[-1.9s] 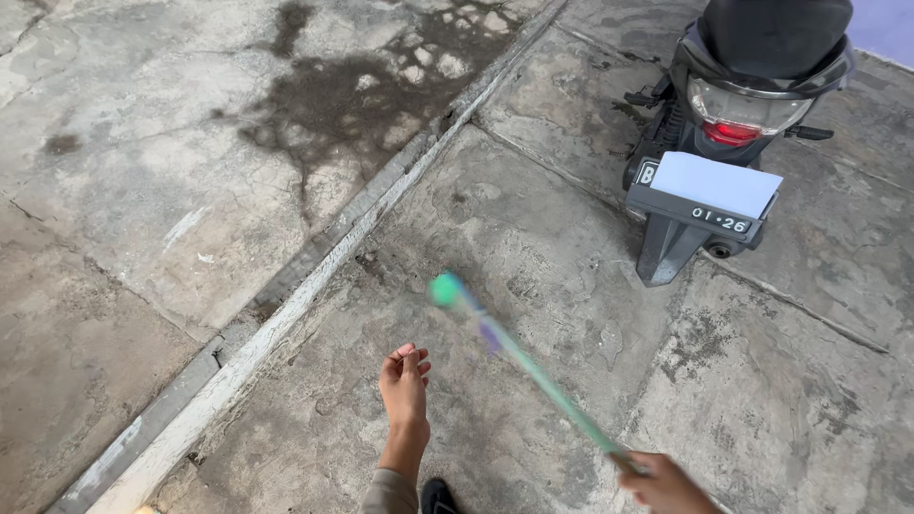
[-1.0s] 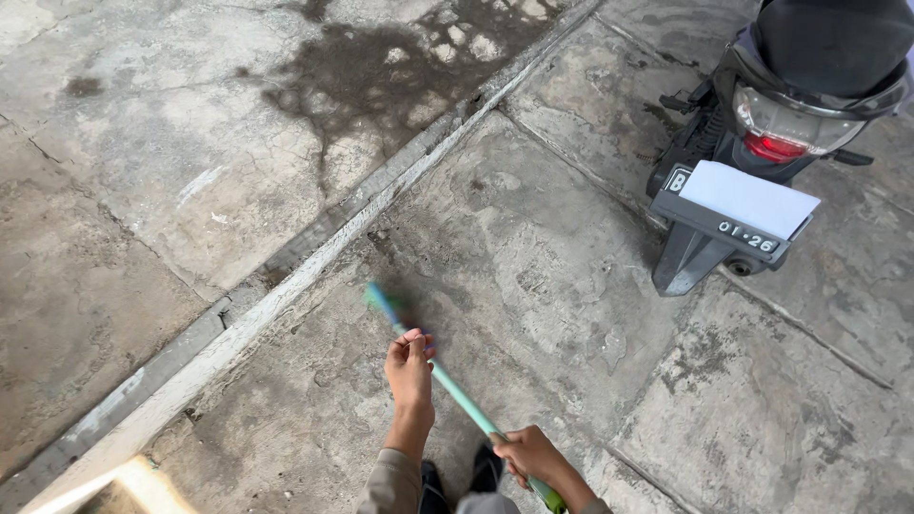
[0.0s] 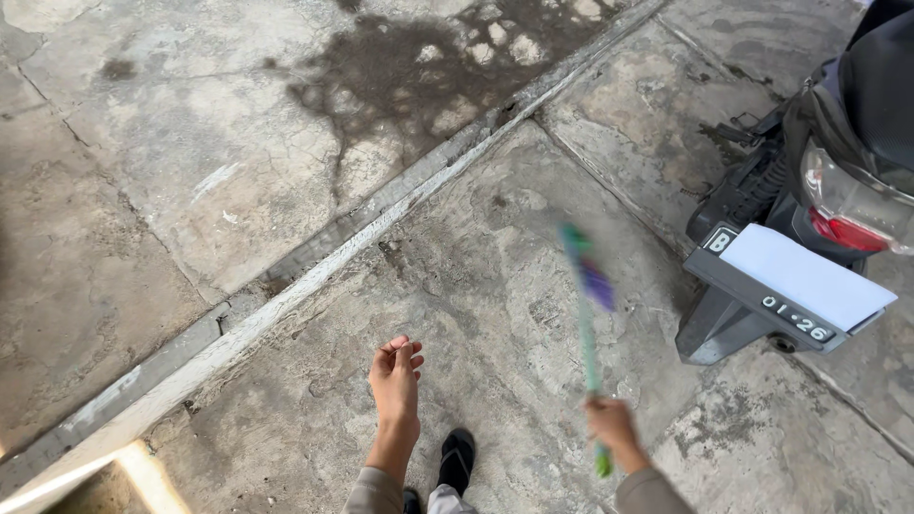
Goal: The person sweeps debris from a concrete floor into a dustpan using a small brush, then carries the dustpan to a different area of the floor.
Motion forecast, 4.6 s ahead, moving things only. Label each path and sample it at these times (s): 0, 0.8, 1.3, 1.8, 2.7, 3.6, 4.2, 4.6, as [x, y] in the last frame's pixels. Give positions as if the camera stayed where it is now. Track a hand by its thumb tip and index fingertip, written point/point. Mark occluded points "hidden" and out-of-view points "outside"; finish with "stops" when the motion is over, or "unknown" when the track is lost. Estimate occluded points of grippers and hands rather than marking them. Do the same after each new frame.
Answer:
broom with mint green handle: [588, 340] [608, 279] [475, 345] [569, 301] [413, 336] [448, 273] [510, 247] [419, 296]
left hand: [405, 343]/[408, 341] [424, 315]/[425, 312] [421, 326]/[421, 322] [399, 326]/[400, 323] [340, 286]/[344, 283] [316, 260]/[321, 259] [319, 257]/[324, 256] [326, 260]/[331, 259]
right hand: [586, 398]/[583, 404] [626, 343]/[632, 344] [518, 398]/[517, 388] [622, 362]/[615, 334] [484, 381]/[472, 369] [475, 325]/[479, 316] [522, 301]/[527, 287] [453, 352]/[457, 341]

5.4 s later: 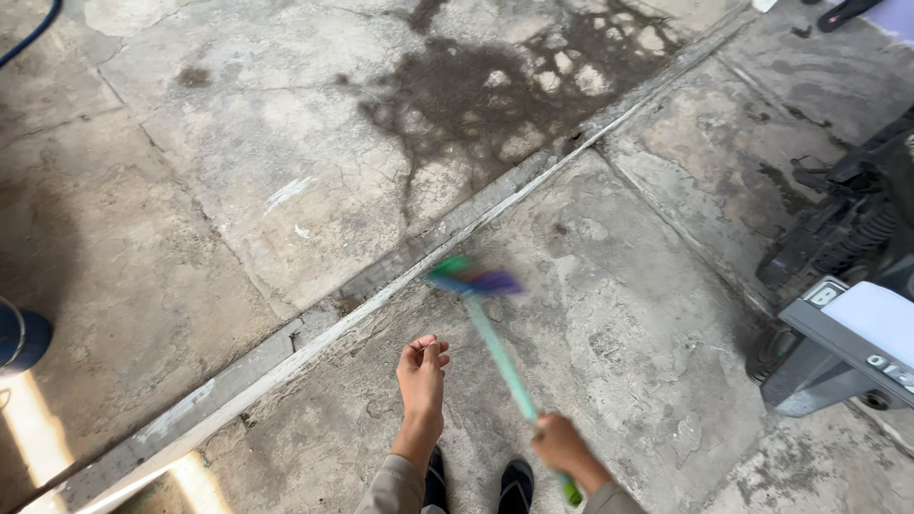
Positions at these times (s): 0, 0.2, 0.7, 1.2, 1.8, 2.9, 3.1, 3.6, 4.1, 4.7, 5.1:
broom with mint green handle: [507, 368] [476, 407] [580, 335] [478, 376] [659, 253] [655, 226] [702, 204] [637, 228] [665, 236] [591, 277] [615, 292]
left hand: [433, 345]/[434, 340] [440, 341]/[443, 336] [421, 338]/[426, 335] [414, 323]/[418, 321] [468, 272]/[469, 271] [533, 230]/[533, 231] [532, 233]/[531, 234] [521, 230]/[520, 231] [506, 236]/[506, 237] [472, 262]/[473, 260] [465, 267]/[466, 264]
right hand: [536, 439]/[538, 420] [533, 466]/[525, 438] [594, 396]/[597, 384] [535, 426]/[524, 403] [680, 298]/[680, 280] [762, 255]/[739, 239] [783, 246]/[768, 229] [688, 266]/[683, 252] [755, 280]/[742, 262] [642, 319]/[638, 306] [705, 333]/[686, 310]

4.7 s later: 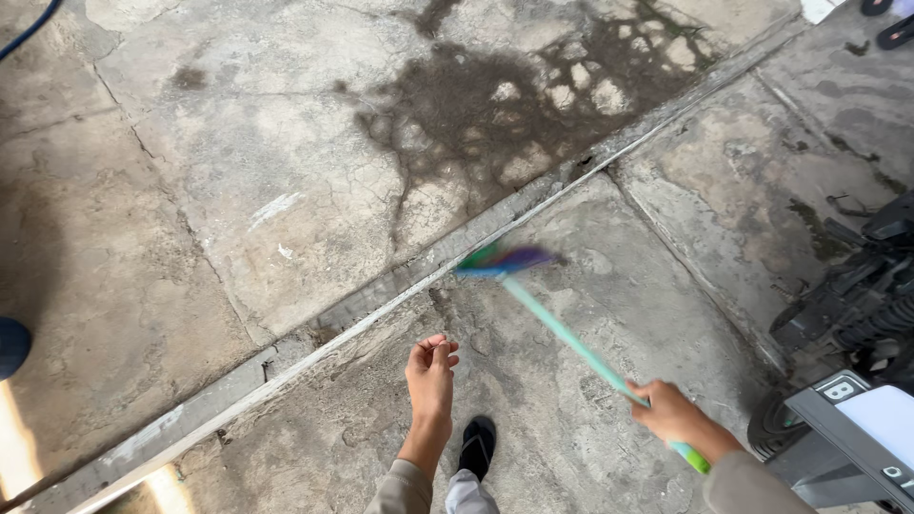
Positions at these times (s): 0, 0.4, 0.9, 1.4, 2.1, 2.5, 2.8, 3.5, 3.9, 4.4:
broom with mint green handle: [583, 350] [605, 378] [545, 377] [478, 475] [465, 478] outside outside outside outside outside
left hand: [442, 346]/[445, 341] [433, 351]/[436, 345] [385, 370]/[388, 364] [358, 412]/[363, 406] [327, 492]/[334, 481] outside outside outside outside outside
right hand: [633, 412]/[632, 391] [700, 450]/[683, 412] [566, 443]/[567, 430] outside outside outside outside outside outside outside

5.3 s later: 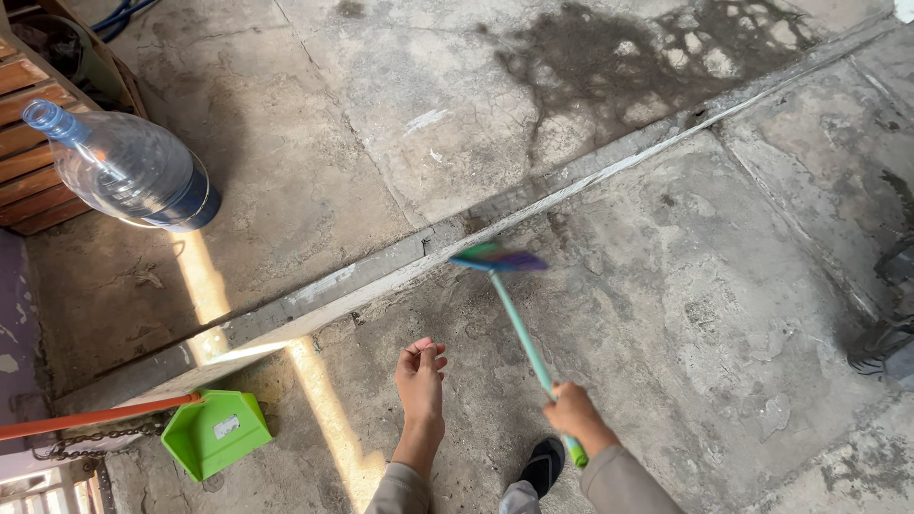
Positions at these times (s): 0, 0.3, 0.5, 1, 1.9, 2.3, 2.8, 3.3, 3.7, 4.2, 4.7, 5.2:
broom with mint green handle: [527, 343] [554, 386] [607, 372] [550, 354] [637, 361] [509, 423] [617, 426] [513, 440] [603, 459] [554, 432] [608, 436] [591, 421]
left hand: [429, 346]/[432, 343] [431, 345]/[433, 339] [420, 344]/[422, 339] [377, 361]/[381, 355] [372, 372]/[377, 368] [383, 372]/[389, 367] [398, 388]/[404, 384] [417, 415]/[422, 410] [439, 426]/[442, 420] [433, 424]/[435, 417] [429, 393]/[432, 390] [436, 374]/[440, 371]
right hand: [548, 406]/[555, 389] [613, 445]/[605, 421] [677, 442]/[674, 415] [560, 417]/[568, 401] [640, 426]/[646, 429] [542, 501]/[553, 481] outside/[649, 494] outside/[539, 506] outside [581, 500]/[591, 482] outside/[661, 512] [583, 501]/[593, 488]

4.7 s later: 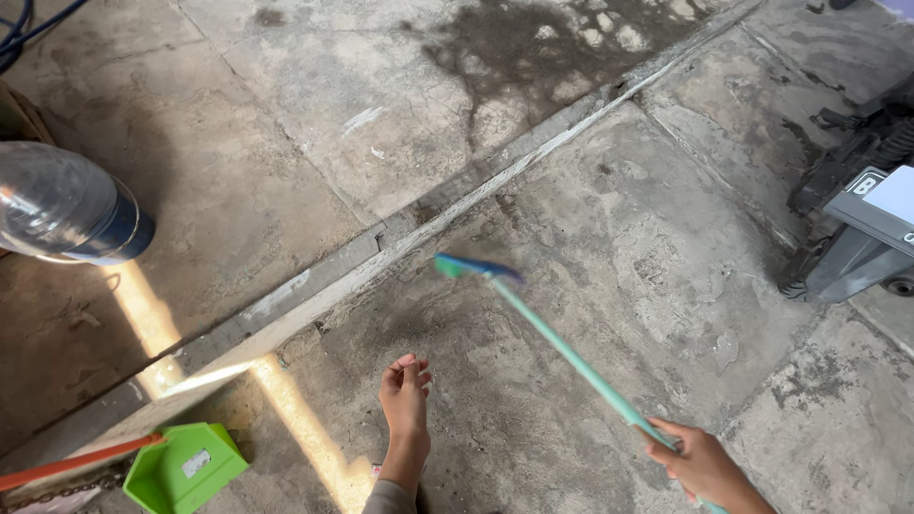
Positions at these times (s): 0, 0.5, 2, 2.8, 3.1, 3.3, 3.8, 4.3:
broom with mint green handle: [586, 371] [568, 367] [565, 462] [508, 489] [550, 437] [557, 395] [438, 456] [466, 438]
left hand: [413, 362]/[415, 359] [416, 343]/[420, 341] [455, 467]/[456, 459] [396, 477]/[398, 467] [315, 474]/[321, 466] [281, 473]/[288, 463] [219, 470]/[228, 462] [217, 492]/[227, 484]
right hand: [647, 452]/[643, 427] [574, 441]/[580, 429] outside outside outside/[586, 494] [553, 459]/[559, 444] outside/[482, 500] [456, 507]/[466, 492]

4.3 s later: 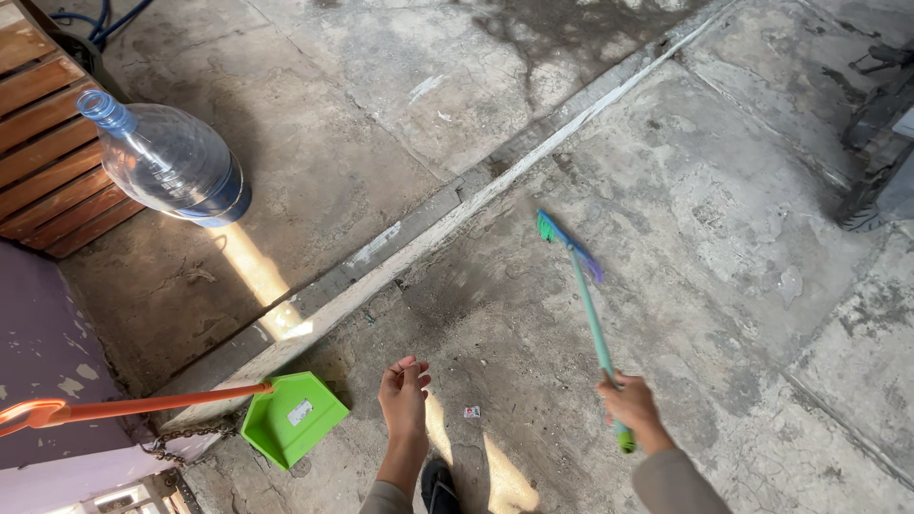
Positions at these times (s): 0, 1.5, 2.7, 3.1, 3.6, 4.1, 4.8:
broom with mint green handle: [596, 331] [557, 511] outside outside [556, 511] outside outside
left hand: [412, 364]/[416, 361] [472, 502]/[476, 491] outside outside outside [409, 507]/[414, 499] [415, 486]/[421, 478]
right hand: [598, 387]/[600, 379] outside outside outside outside outside outside

